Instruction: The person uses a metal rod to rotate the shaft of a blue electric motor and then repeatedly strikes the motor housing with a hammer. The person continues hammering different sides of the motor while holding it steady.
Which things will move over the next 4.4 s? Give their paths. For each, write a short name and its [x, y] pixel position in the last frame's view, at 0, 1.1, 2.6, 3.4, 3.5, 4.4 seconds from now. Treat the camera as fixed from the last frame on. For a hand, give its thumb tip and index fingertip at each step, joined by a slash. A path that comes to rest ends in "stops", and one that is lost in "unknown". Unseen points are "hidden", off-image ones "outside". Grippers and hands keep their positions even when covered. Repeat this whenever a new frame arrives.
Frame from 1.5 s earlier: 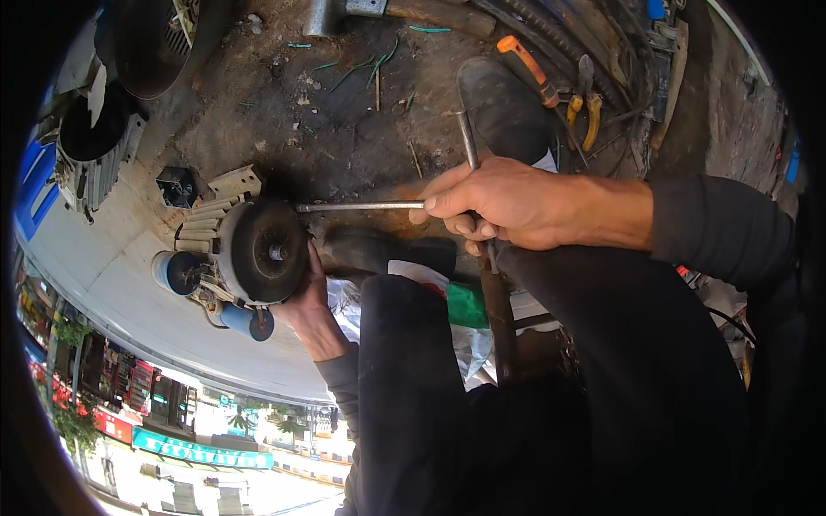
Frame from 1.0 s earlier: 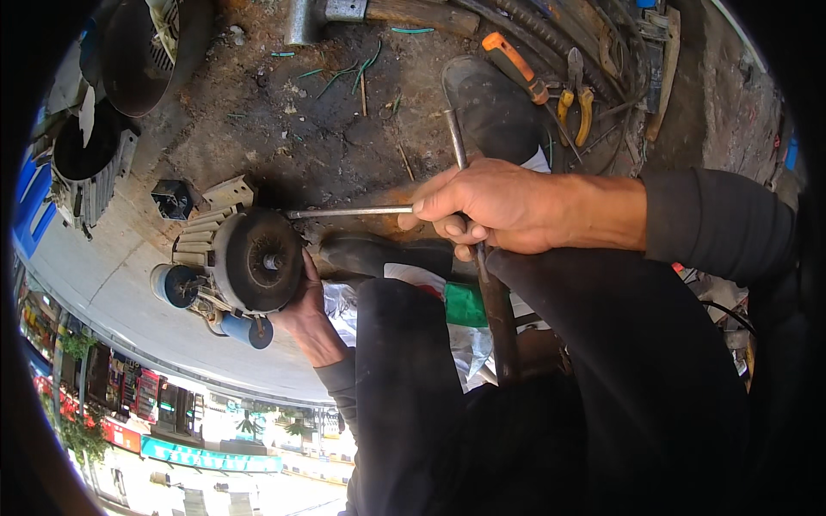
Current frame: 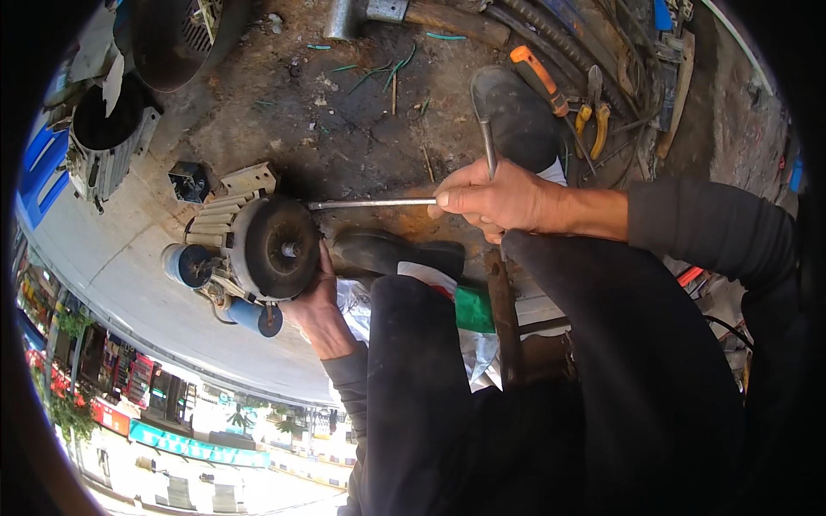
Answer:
electric motor with blue capacitors: [245, 250] [246, 246] [267, 225] [265, 242] stops
metal T-handle socket wrench: [403, 201] [399, 189] [406, 159] [410, 168] [409, 163] [411, 179]
right hand: [438, 197]/[434, 218] [478, 188]/[459, 168] [502, 156]/[499, 174] [527, 173]/[504, 153] [528, 177]/[522, 159] [499, 211]/[493, 196]

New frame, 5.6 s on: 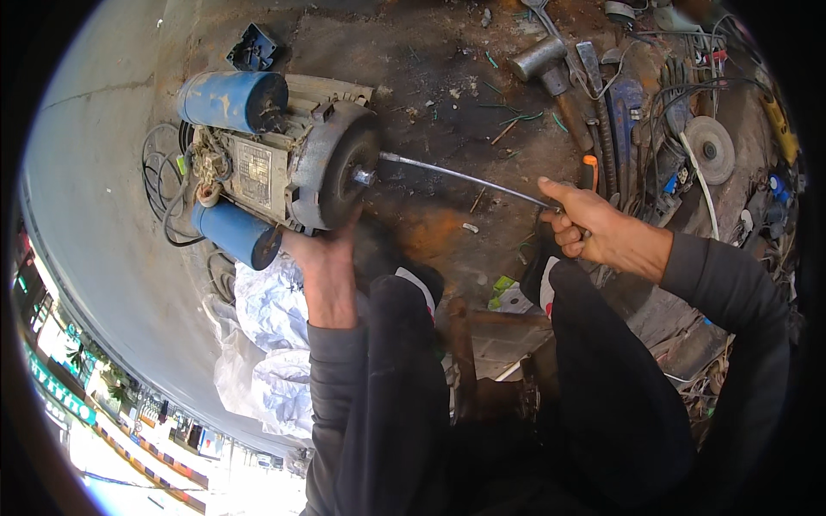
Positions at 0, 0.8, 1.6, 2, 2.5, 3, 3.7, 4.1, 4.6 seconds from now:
metal T-handle socket wrench: [474, 179] [464, 185] [487, 163] [461, 194] [469, 184] [468, 201] [477, 179] [465, 185] [464, 183]
right hand: [541, 190]/[551, 213] [549, 227]/[539, 205] [569, 172]/[557, 189] [530, 246]/[521, 222] [529, 221]/[551, 230] [529, 247]/[517, 232] [556, 199]/[545, 220] [553, 231]/[525, 201] [530, 208]/[539, 225]

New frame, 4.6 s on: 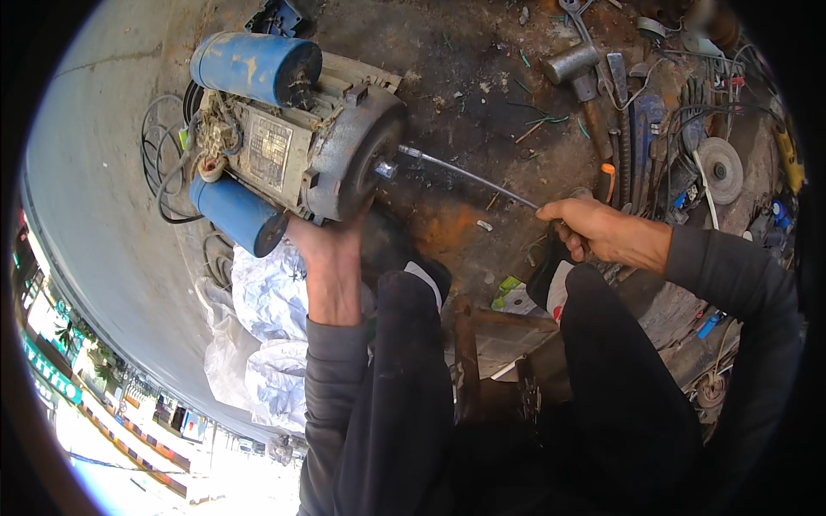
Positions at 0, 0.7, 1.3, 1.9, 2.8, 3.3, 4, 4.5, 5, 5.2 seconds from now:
electric motor with blue capacitors: [289, 144] [287, 148] [284, 148] [281, 150] [281, 149] [279, 151] [278, 151] [278, 153] [293, 153] [309, 155]
metal T-handle socket wrench: [481, 179] [479, 185] [479, 191] [480, 188] [476, 193] [481, 188] [475, 185] [482, 181] [505, 173] [510, 167]
small rusty bolt: hidden hidden hidden hidden hidden hidden hidden hidden [444, 109] [457, 98]
left hand: [271, 185]/[309, 158] [274, 186]/[310, 156] [271, 188]/[309, 159] [271, 188]/[308, 159] [270, 189]/[306, 160] [269, 189]/[306, 159] [268, 189]/[306, 159] [273, 191]/[304, 162] [286, 195]/[314, 161] [302, 199]/[322, 168]
right hand: [547, 211]/[554, 228] [564, 236]/[548, 207] [519, 223]/[524, 215] [527, 227]/[527, 217] [514, 211]/[505, 220] [509, 218]/[512, 203] [475, 205]/[492, 202] [470, 202]/[499, 209] [501, 203]/[526, 225] [502, 197]/[528, 222]

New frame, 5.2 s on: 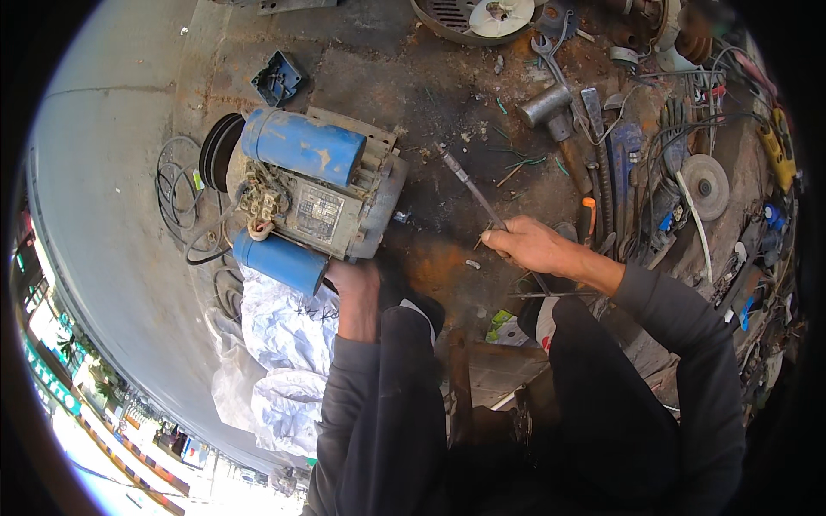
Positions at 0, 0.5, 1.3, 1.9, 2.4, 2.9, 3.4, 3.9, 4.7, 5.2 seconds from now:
electric motor with blue capacitors: [312, 200] [308, 196] [308, 196] [308, 196] [308, 196] [311, 195] [318, 189] [294, 196] [278, 195] [273, 195]
metal T-handle socket wrench: [489, 210] [454, 270] [496, 164] [515, 150] [520, 159] stops
small square blue terminal box cover: [277, 79] [277, 79] [277, 79] [277, 79] [277, 79] [277, 79] [277, 79] [277, 79] [336, 42] [334, 45]
small rusty bolt: [441, 148] [355, 266] hidden hidden hidden hidden hidden hidden hidden hidden
left hand: [306, 241]/[324, 212] [341, 302]/[341, 263] [256, 60]/[252, 60] [229, 277]/[233, 266] [290, 269]/[297, 264] [329, 244]/[336, 233] [329, 234]/[340, 219] [295, 229]/[306, 206] [279, 237]/[298, 206] [288, 243]/[295, 216]
right hand: [485, 238]/[511, 259] [465, 284]/[489, 284] [492, 176]/[507, 189] [525, 152]/[534, 142] [274, 43]/[287, 32] [263, 41]/[271, 31] [296, 53]/[313, 43] [366, 122]/[351, 135] [373, 38]/[399, 36] [600, 163]/[611, 150]

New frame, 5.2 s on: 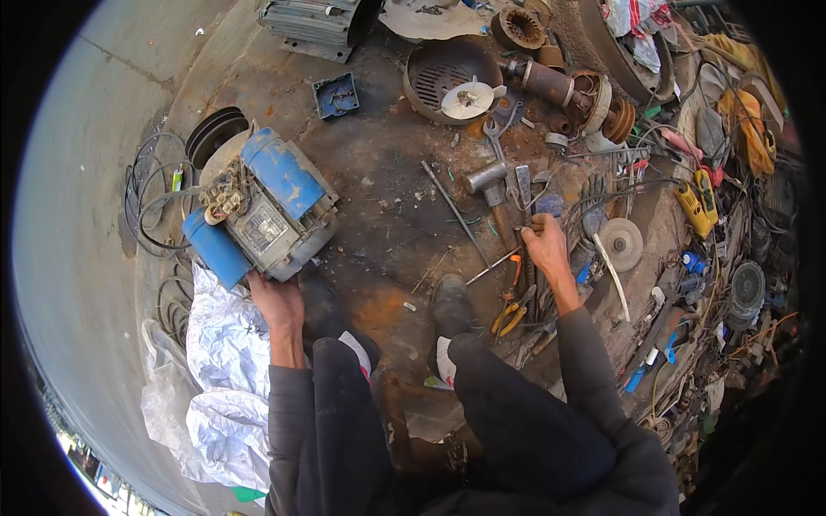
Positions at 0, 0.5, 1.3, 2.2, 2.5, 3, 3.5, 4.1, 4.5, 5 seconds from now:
electric motor with blue capacitors: [256, 209] [261, 211] [283, 196] [284, 199] [287, 200] [286, 198] [275, 211] [267, 212] stops
steel hammer with wooden handle: [494, 196] [492, 185] [266, 245] [278, 254] [287, 240] [308, 249] [442, 202] [379, 175] [376, 193] [395, 181]
left hand: [248, 262]/[259, 240] [276, 270]/[287, 248] [309, 256]/[312, 243] [309, 258]/[314, 246] [312, 258]/[315, 247] [314, 259]/[316, 249] [297, 273]/[297, 259] [273, 285]/[281, 262] [271, 286]/[276, 262] [268, 287]/[272, 262]
right hand: [526, 226]/[536, 216] [484, 194]/[488, 198] [283, 282]/[251, 211] [293, 286]/[264, 223] [301, 283]/[283, 217] [326, 283]/[309, 227] [458, 218]/[454, 196] [405, 189]/[385, 166] [410, 193]/[389, 170] [418, 189]/[400, 167]

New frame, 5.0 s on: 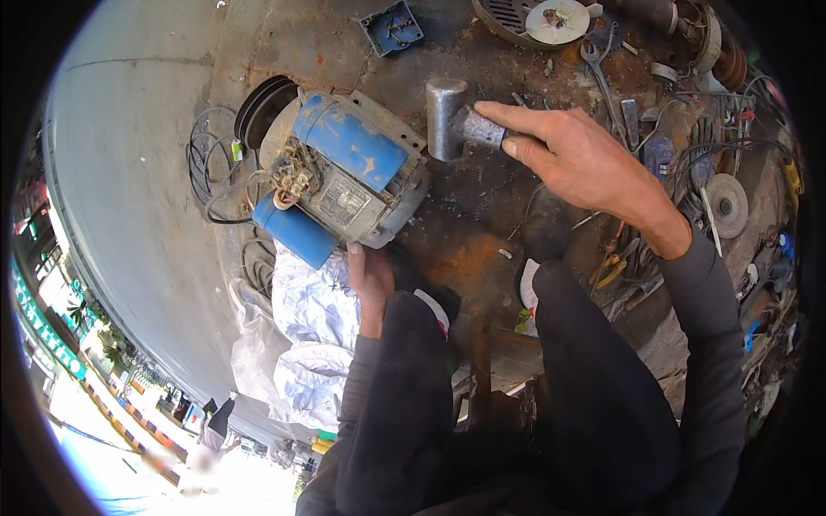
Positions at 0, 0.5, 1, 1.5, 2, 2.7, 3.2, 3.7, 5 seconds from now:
electric motor with blue capacitors: [336, 178] [335, 178] [335, 179] [337, 177] [333, 179] [335, 179] [339, 182] [341, 182] [384, 147]
steel hammer with wooden handle: [481, 130] [481, 94] [469, 158] [481, 102] [476, 178] [475, 164] [473, 176] [490, 140] [371, 237]
left hand: [350, 244]/[353, 214] [349, 246]/[355, 216] [346, 246]/[353, 215] [345, 245]/[352, 216] [341, 248]/[351, 216] [341, 249]/[350, 217] [341, 251]/[350, 219] [339, 251]/[348, 221] [374, 215]/[383, 204]
right hand: [511, 140]/[485, 110] [506, 141]/[482, 91] [497, 166]/[472, 125] [508, 137]/[491, 92] [512, 182]/[491, 147] [498, 180]/[484, 143] [504, 188]/[486, 147] [503, 183]/[488, 140] [412, 295]/[380, 226]

